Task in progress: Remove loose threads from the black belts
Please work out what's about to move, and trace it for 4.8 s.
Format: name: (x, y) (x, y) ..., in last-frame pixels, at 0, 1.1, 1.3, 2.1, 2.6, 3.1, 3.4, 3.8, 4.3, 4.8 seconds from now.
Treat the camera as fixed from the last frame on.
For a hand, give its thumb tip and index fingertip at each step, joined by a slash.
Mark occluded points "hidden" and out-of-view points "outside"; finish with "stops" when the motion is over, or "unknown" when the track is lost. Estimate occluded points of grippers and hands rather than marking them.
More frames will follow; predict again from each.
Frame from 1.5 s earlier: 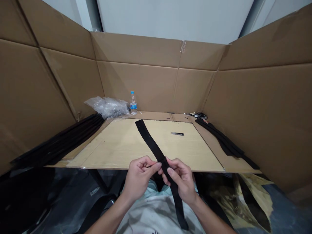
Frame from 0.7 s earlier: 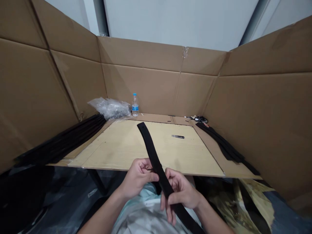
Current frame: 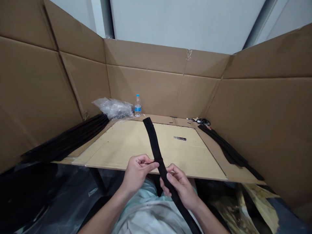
left hand: (160, 165)/(150, 168) (167, 177)/(165, 170) (166, 174)/(165, 168) (160, 162)/(157, 164) (160, 162)/(157, 164) (161, 162)/(151, 166) (163, 168)/(152, 164) (167, 178)/(159, 171) (164, 169)/(154, 171) (164, 171)/(153, 168)
right hand: (168, 173)/(165, 174) (167, 170)/(174, 177) (168, 171)/(174, 176) (172, 162)/(172, 164) (169, 165)/(157, 179) (169, 166)/(162, 180) (165, 170)/(162, 180) (166, 186)/(172, 183) (164, 179)/(174, 182) (165, 176)/(164, 180)

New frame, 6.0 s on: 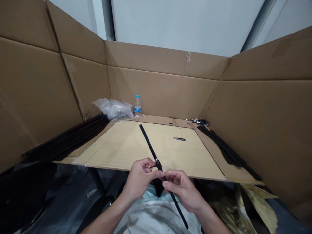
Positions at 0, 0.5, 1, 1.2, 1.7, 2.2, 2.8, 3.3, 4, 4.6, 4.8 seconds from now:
left hand: (166, 174)/(153, 170) (166, 176)/(156, 176) (165, 174)/(156, 171) (167, 175)/(160, 171) (168, 174)/(165, 175) (171, 175)/(165, 177) (168, 170)/(161, 174) (168, 170)/(161, 173) (162, 165)/(159, 167) (164, 168)/(164, 168) (164, 170)/(166, 171)
right hand: (163, 183)/(161, 178) (160, 190)/(171, 185) (165, 179)/(164, 172) (162, 186)/(166, 181) (170, 169)/(166, 170) (170, 166)/(172, 176) (168, 169)/(170, 172) (169, 167)/(169, 172) (170, 172)/(161, 164) (162, 178)/(159, 170) (161, 184)/(166, 177)

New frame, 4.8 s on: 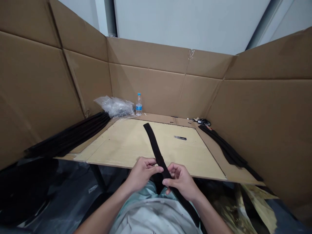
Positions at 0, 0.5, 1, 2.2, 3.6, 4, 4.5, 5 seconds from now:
left hand: (165, 169)/(167, 169) (161, 159)/(161, 164) (157, 155)/(156, 156) (161, 156)/(159, 153) (156, 173)/(149, 168) (156, 178)/(148, 170) (160, 162)/(151, 159) (161, 162)/(153, 157)
right hand: (162, 182)/(167, 175) (165, 168)/(167, 171) (165, 168)/(160, 163) (162, 175)/(161, 165) (164, 188)/(161, 179) (164, 194)/(159, 183) (161, 178)/(168, 175) (162, 170)/(162, 166)

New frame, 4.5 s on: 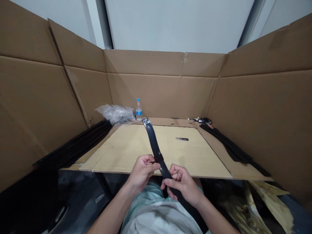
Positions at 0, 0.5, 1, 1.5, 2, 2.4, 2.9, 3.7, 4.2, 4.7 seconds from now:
left hand: (162, 165)/(154, 163) (163, 164)/(155, 161) (170, 179)/(169, 175) (173, 176)/(169, 176) unknown
right hand: (165, 180)/(172, 177) (165, 173)/(165, 169) (172, 172)/(171, 173) (172, 165)/(175, 177) (173, 171)/(175, 174) (171, 170)/(172, 173) (170, 176)/(168, 169) (169, 171)/(173, 179) (168, 172)/(162, 183) (169, 168)/(164, 185)

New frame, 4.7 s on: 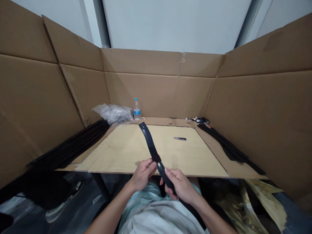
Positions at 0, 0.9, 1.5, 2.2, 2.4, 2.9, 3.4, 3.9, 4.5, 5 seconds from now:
left hand: (157, 162)/(152, 171) (160, 162)/(159, 168) (158, 162)/(152, 170) (162, 164)/(157, 176) (160, 166)/(158, 174) (156, 163)/(155, 166) (160, 165)/(159, 169) (157, 163)/(155, 166) (163, 165)/(160, 170) (168, 167)/(171, 166)
right hand: (166, 167)/(162, 185) (165, 166)/(159, 178) (161, 175)/(168, 174) (166, 164)/(165, 170) (168, 165)/(165, 169) (159, 179)/(157, 185) (162, 176)/(163, 181) (164, 174)/(165, 180) (168, 166)/(170, 172) (169, 161)/(170, 172)

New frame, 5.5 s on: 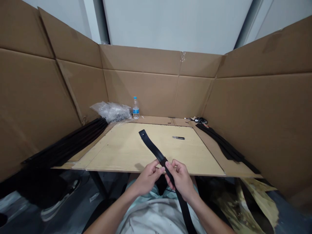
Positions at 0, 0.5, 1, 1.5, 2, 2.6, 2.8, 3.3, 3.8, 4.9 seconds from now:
left hand: (166, 168)/(170, 164) (164, 178)/(166, 164) (163, 183)/(164, 174) (163, 175)/(161, 177) (161, 176)/(161, 177) (165, 182)/(163, 178) (166, 180)/(165, 178) (167, 179)/(168, 177) (166, 176)/(166, 172) (168, 177)/(158, 168)
right hand: (166, 162)/(171, 171) (164, 167)/(169, 175) (163, 173)/(168, 179) (161, 179)/(167, 184) (162, 179)/(170, 185) (165, 175)/(168, 180) (165, 173)/(169, 179) (166, 171)/(170, 177) (167, 168)/(171, 175) (164, 177)/(161, 164)

